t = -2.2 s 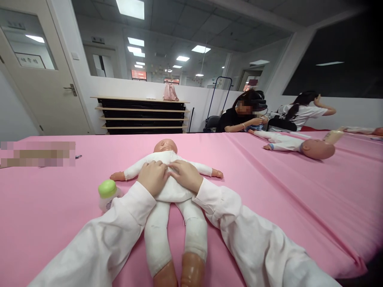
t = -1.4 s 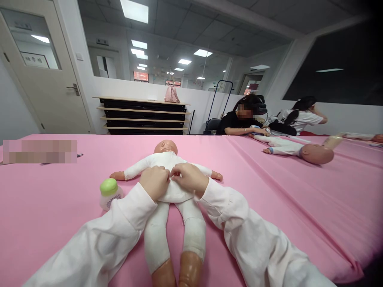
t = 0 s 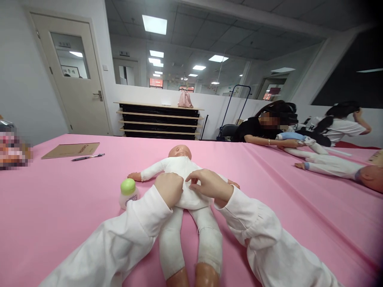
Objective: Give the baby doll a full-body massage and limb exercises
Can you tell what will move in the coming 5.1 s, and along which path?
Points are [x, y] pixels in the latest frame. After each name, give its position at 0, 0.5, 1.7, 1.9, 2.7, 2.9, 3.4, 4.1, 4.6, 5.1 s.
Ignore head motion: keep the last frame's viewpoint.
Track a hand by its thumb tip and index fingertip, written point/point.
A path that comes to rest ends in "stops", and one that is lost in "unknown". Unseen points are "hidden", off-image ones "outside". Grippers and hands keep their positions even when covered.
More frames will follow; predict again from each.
left hand: [180, 187]/[179, 188] [179, 188]/[178, 190] [183, 176]/[183, 178] [182, 173]/[183, 173] [180, 175]/[179, 176] [180, 177]/[179, 180] [185, 189]/[184, 187] [184, 171]/[184, 173] [182, 168]/[183, 163] [179, 169]/[178, 161]
right hand: [192, 186]/[185, 182] [193, 192]/[187, 188] [191, 178]/[187, 177] [191, 175]/[187, 170] [189, 177]/[185, 176] [189, 179]/[185, 181] [187, 186]/[186, 187] [191, 175]/[188, 170] [193, 173]/[190, 167] [188, 153]/[189, 151]

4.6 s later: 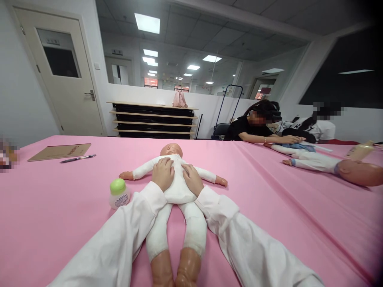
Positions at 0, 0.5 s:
right hand: [184, 171]/[181, 165] [179, 152]/[181, 150]

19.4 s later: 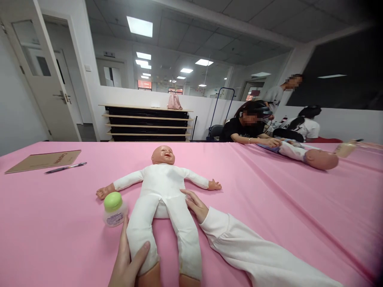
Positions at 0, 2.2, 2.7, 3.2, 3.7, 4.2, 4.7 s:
small bottle with green cap: [115, 209] [115, 209] [115, 209] [115, 209] [129, 205] [150, 228] [124, 206]
left hand: [142, 237]/[128, 218] [153, 233]/[145, 208] [153, 233]/[148, 208] [116, 210]/[88, 193] [132, 212]/[124, 198] [136, 232]/[145, 223] [131, 206]/[120, 200]

